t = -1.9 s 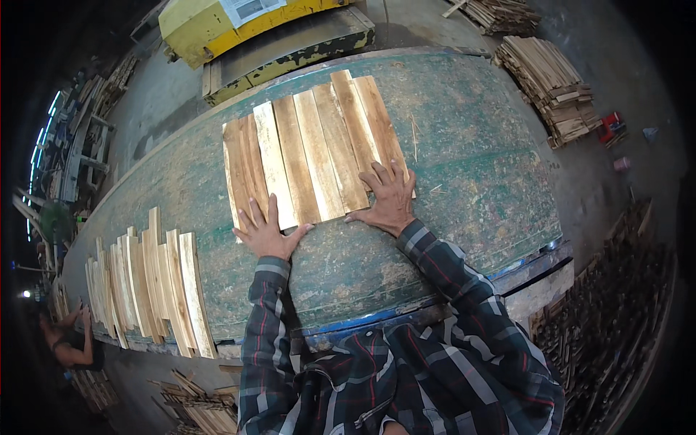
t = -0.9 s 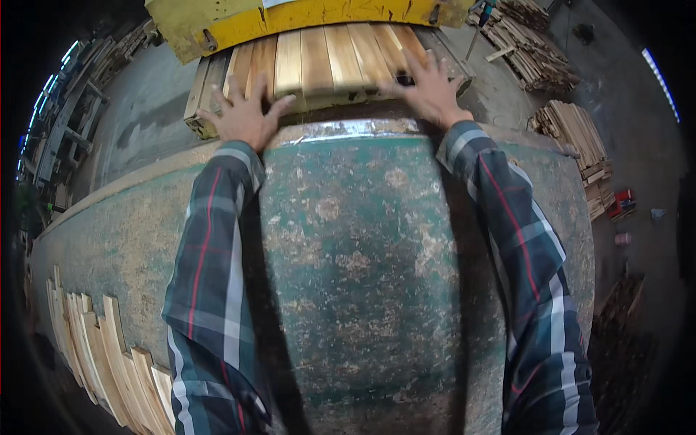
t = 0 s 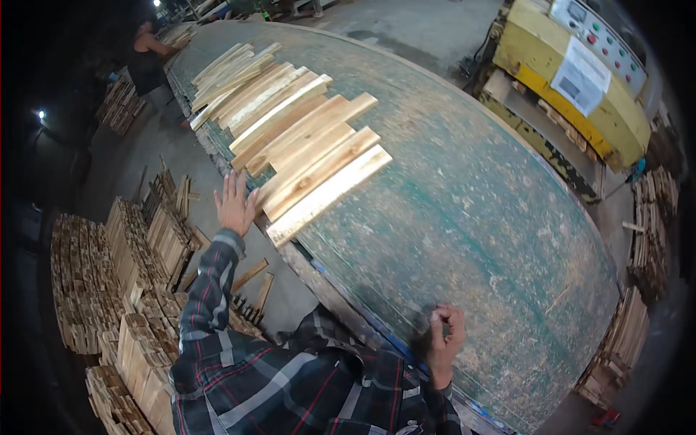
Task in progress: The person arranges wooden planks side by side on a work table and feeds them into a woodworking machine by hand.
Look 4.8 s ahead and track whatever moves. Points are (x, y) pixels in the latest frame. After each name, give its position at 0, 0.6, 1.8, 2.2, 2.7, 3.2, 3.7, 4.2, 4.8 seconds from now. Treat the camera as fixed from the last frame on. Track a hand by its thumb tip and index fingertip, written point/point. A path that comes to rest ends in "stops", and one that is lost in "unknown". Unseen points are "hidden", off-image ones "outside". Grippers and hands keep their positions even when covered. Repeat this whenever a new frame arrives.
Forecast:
bunch of knotty planks: (310, 158) (341, 169) (493, 233) (499, 234) (506, 239) (551, 144) (551, 123) (551, 123) hidden
left hand: (257, 193)/(244, 172) (282, 145)/(276, 142) (478, 298)/(496, 277) (418, 267)/(429, 213) (457, 278)/(466, 237) (530, 150)/(525, 124) (367, 256)/(364, 234) (290, 210)/(282, 185) (211, 99)/(203, 94)
right hand: (431, 317)/(438, 314) (321, 243)/(359, 229) (489, 317)/(518, 302) (481, 323)/(523, 314) (484, 317)/(531, 304) (563, 189)/(587, 189) (475, 303)/(476, 313) (421, 314)/(426, 328) (373, 244)/(379, 245)

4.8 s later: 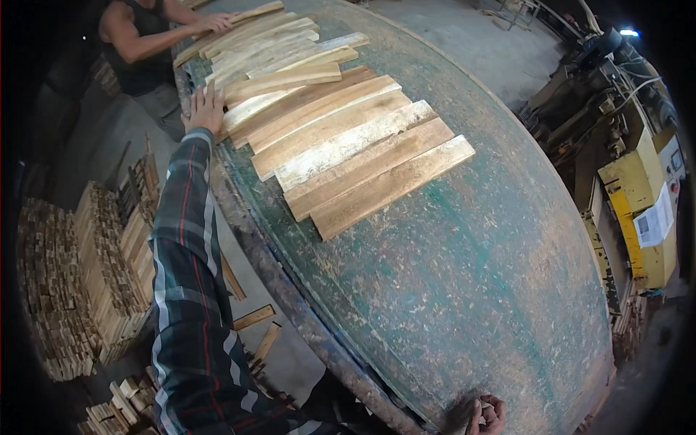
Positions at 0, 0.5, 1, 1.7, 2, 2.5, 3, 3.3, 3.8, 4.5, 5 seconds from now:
bunch of brown and whitish planks: (348, 147) (383, 199) (503, 297) (548, 367) (545, 359) (545, 361) (571, 301) (610, 230) (610, 230) (610, 230) hidden
single tan plank: (277, 79) (297, 106) (438, 211) (518, 273) (518, 273) (518, 273) (518, 273) (518, 273) (518, 273) (520, 286) (535, 333)
bunch of pale greyish planks: (272, 49) (272, 49) (272, 49) (272, 49) (272, 49) (272, 49) (272, 49) (272, 49) (272, 49) (328, 138) (355, 174)
left hand: (223, 95)/(209, 83) (266, 144)/(242, 140) (407, 268)/(380, 259) (480, 399)/(501, 375) (501, 377)/(521, 350) (490, 406)/(521, 364) (552, 342)/(572, 297) (593, 244)/(596, 221) (391, 402)/(379, 385) (295, 128)/(275, 101) (315, 145)/(293, 129)
right hand: (477, 403)/(479, 400) (482, 367)/(485, 371) (503, 367)/(531, 357) (519, 419)/(545, 413) (509, 427)/(541, 418) (514, 424)/(542, 416) (561, 356)/(587, 349) (609, 310)/(609, 309) (523, 418)/(522, 425) (494, 304)/(525, 285) (497, 355)/(523, 344)

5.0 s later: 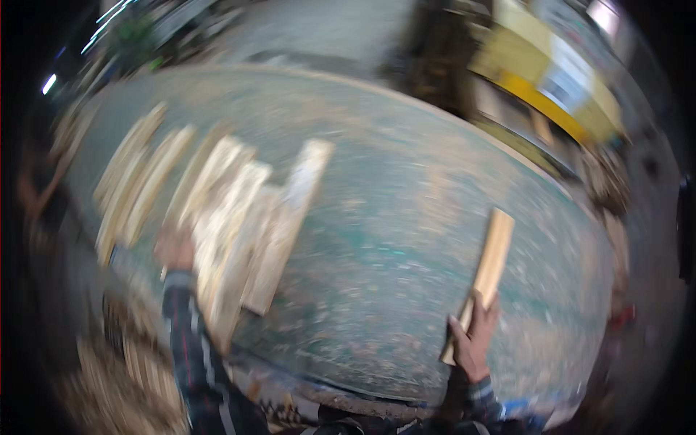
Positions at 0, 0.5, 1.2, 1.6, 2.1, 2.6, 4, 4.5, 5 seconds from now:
single tan plank: (482, 277) (519, 306) (565, 305) (576, 303) (570, 290) (576, 281) (590, 179) (594, 161) hidden
bunch of pale greyish planks: (245, 223) (447, 262) (520, 280) (528, 270) (515, 261) (522, 258) (546, 156) (537, 125) (537, 125)
left hand: (190, 225)/(171, 220) (412, 257)/(380, 240) (491, 363)/(501, 335) (500, 328)/(509, 298) (473, 313)/(468, 285) (484, 307)/(477, 264) (521, 183)/(517, 153) (471, 315)/(472, 299) (398, 382)/(384, 364)
right hand: (452, 319)/(477, 293) (502, 341)/(514, 323) (500, 369)/(514, 340) (524, 334)/(538, 307) (545, 321)/(553, 306) (533, 313)/(550, 297) (555, 204)/(566, 185) (546, 306)/(548, 307) (512, 345)/(515, 328)

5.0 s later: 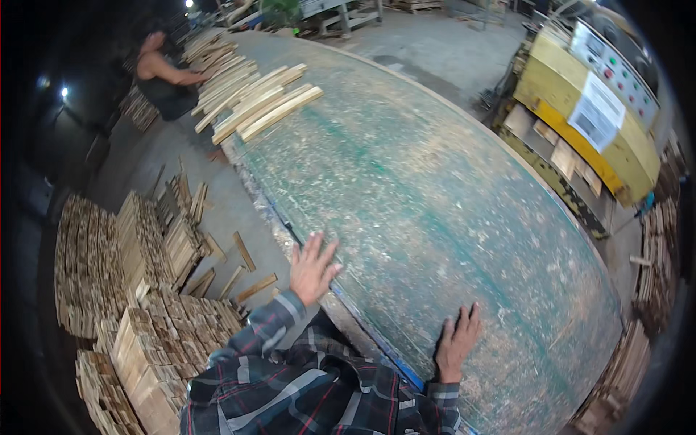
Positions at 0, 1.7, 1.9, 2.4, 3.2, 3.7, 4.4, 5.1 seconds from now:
bunch of light and tan planks: (266, 103) (349, 163) (403, 213) (409, 214) (417, 216) (440, 222) (456, 219) (468, 233)
single pale plank: hidden (384, 172) (465, 218) (523, 231) (550, 167) (514, 243) (512, 274) (527, 285)
left hand: (338, 268)/(337, 242) (338, 116)/(326, 109) (398, 169)/(384, 150) unknown
right hand: (454, 321)/(466, 308) (372, 221)/(396, 213) (422, 272)/(441, 262) (482, 255)/(497, 250) (525, 189)/(536, 186) (450, 280)/(486, 276) (420, 276)/(469, 259) (434, 318)/(495, 310)

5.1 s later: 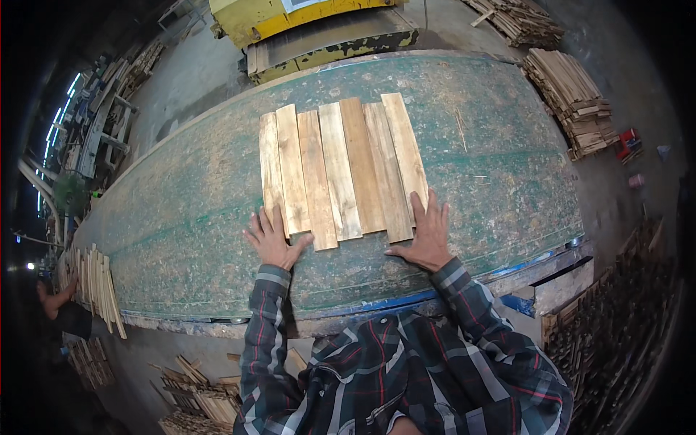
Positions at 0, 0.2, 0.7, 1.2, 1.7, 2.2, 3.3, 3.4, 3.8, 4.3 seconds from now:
bunch of light and tan planks: (332, 174) (341, 173) (330, 117) (310, 33) (310, 33) (310, 33) hidden hidden hidden hidden
single pale plank: (407, 156) (418, 150) (385, 80) (364, 12) hidden hidden hidden hidden hidden hidden
bunch of mixed-tone planks: (98, 285) (98, 285) (98, 285) (98, 285) (98, 285) (98, 285) (239, 212) (248, 208) (311, 197) (349, 176)
brown plank with cream edge: hidden hidden hidden hidden hidden hidden (331, 210) (330, 211) (399, 183) (424, 124)
left hand: (311, 235)/(275, 205) (335, 260)/(302, 212) (333, 192)/(305, 153) (284, 153)/(269, 137) (321, 277)/(294, 258) (271, 324)/(241, 316) (222, 231)/(198, 227) (231, 230)/(204, 225) (290, 221)/(251, 210) (322, 205)/(285, 191)
right hand: (388, 251)/(417, 192) (401, 251)/(423, 194) (392, 183)/(401, 136) (376, 157)/(384, 159) (365, 258)/(363, 236) (373, 244)/(371, 218) (312, 172)/(325, 155) (316, 176)/(330, 157) (404, 231)/(415, 206) (431, 146)/(436, 133)

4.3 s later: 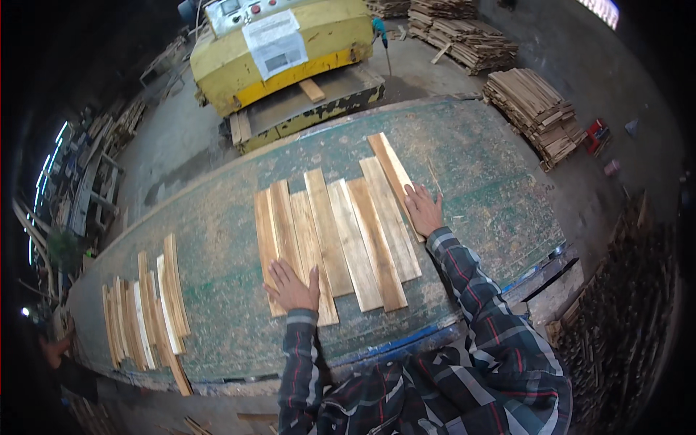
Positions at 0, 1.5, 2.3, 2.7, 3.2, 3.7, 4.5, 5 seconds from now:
bunch of mixed-tone planks: (335, 239) (331, 240) (315, 246) (323, 235) (326, 206) (304, 125) (277, 102) hidden
brown plank with cream edge: (396, 179) (400, 192) (408, 216) (404, 211) (400, 195) (359, 109) hidden hidden
bunch of brown and white planks: (147, 310) (147, 310) (147, 310) (147, 310) (147, 310) (147, 310) (147, 310) (171, 318)
left hand: (315, 269)/(278, 260) (311, 269)/(277, 259) (364, 286)/(354, 257) (331, 299)/(305, 272) (321, 289)/(292, 257) (298, 173)/(281, 156) (258, 346)/(237, 338) (143, 345)/(135, 351)
right hand: (406, 199)/(408, 185) (405, 238)/(414, 215) (369, 283)/(372, 256) (386, 286)/(403, 247) (393, 285)/(404, 241) (355, 164)/(362, 135) (359, 270)/(362, 254) (365, 263)/(373, 245)

